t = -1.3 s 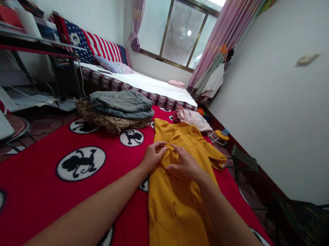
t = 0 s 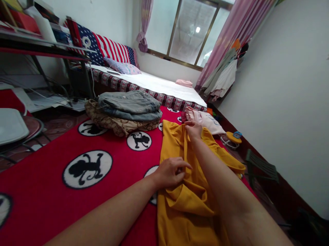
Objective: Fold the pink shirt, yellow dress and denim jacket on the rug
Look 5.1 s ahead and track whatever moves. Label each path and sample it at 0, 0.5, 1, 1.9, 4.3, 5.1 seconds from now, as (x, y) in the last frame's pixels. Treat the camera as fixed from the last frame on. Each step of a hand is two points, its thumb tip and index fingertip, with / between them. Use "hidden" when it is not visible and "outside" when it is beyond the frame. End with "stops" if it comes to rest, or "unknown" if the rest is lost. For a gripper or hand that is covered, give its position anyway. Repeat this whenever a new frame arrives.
yellow dress: (191, 179) (191, 182) (196, 187) (197, 189) (199, 189) (194, 188)
left hand: (184, 173)/(192, 170) (179, 162)/(184, 162) (181, 162)/(183, 161) (172, 160)/(179, 158) (193, 191)/(197, 174) (175, 146)/(175, 133)
right hand: (185, 126)/(184, 123) (174, 135)/(174, 131) (196, 208)/(193, 203) (211, 223)/(204, 226) unknown

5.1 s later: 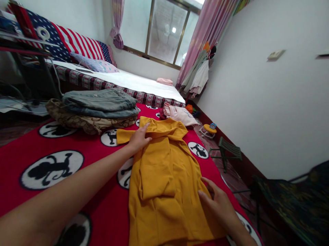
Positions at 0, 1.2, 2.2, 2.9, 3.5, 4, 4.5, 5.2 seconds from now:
yellow dress: (168, 171) (160, 164) (155, 161) (158, 172) (153, 170) (151, 166) (154, 168) (157, 165)
left hand: (150, 138)/(150, 127) (160, 153)/(162, 150) (137, 130)/(137, 127) (144, 169)/(155, 164) (130, 141)/(132, 138) (129, 113)/(131, 108) (154, 104)/(153, 109) (176, 184)/(180, 183)
right hand: (200, 190)/(200, 177) (180, 137)/(182, 132) (156, 126)/(159, 122) (165, 152)/(165, 142) (156, 148)/(161, 137) (158, 149)/(160, 140) (169, 142)/(166, 139) (164, 147)/(166, 141)

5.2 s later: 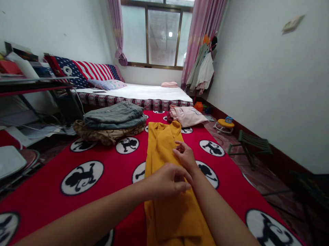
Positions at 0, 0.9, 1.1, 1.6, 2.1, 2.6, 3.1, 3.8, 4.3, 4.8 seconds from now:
yellow dress: (167, 167) (169, 166) (170, 170) (172, 173) (168, 173) (166, 177) (169, 145) (169, 150) (169, 146) (169, 147)
left hand: (187, 184)/(192, 183) (154, 151)/(156, 145) (152, 152)/(154, 145) (149, 163)/(159, 160) (153, 199)/(159, 199) (140, 214)/(153, 209) (157, 133)/(155, 123) (159, 142)/(160, 137) (155, 135)/(158, 133) (168, 139)/(169, 134)
right hand: (173, 149)/(175, 142) (173, 127)/(171, 126) (171, 135)/(169, 135) (188, 163)/(180, 157) (186, 199)/(176, 184) (180, 206)/(172, 198) (182, 136)/(187, 127) (181, 143)/(180, 138) (185, 137)/(183, 135) (172, 138)/(175, 133)

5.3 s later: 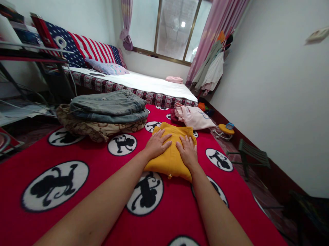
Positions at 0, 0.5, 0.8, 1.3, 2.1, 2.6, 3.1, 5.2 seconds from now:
yellow dress: (171, 152) (171, 152) (172, 153) (171, 153) (169, 142) hidden hidden (198, 113)
left hand: (171, 142)/(171, 135) (174, 144)/(172, 147) (173, 144)/(173, 137) (163, 138)/(162, 131) (156, 132)/(158, 130) (147, 129)/(148, 125) (154, 132)/(154, 126) unknown
right hand: (177, 143)/(180, 137) (180, 141)/(179, 142) (179, 142)/(181, 136) (172, 153)/(173, 146) (180, 162)/(174, 149) unknown

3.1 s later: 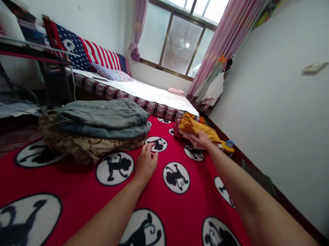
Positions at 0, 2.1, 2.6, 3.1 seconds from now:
denim jacket: (104, 119) hidden (112, 114) (172, 161)

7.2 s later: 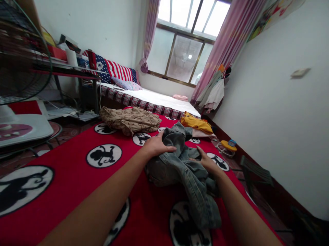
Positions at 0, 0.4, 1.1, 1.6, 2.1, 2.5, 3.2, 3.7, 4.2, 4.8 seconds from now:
denim jacket: (181, 164) (187, 171) (178, 142) (177, 139) (174, 155) (174, 156) (170, 154) (170, 157) (176, 160) (166, 177)
left hand: (174, 147)/(165, 134) (176, 151)/(179, 136) (173, 176)/(182, 156) (178, 163)/(181, 160) (165, 169)/(169, 165) (163, 170)/(170, 162) (132, 119)/(133, 117) (117, 132)/(120, 130) (163, 190)/(151, 186) (152, 141)/(151, 133)
right hand: (189, 159)/(195, 147) (196, 159)/(202, 157) (220, 176)/(219, 156) (220, 166)/(214, 161) (186, 168)/(190, 151) (196, 153)/(196, 152) (209, 172)/(208, 168) (200, 166)/(205, 153) (215, 157)/(213, 159) (196, 148)/(195, 139)

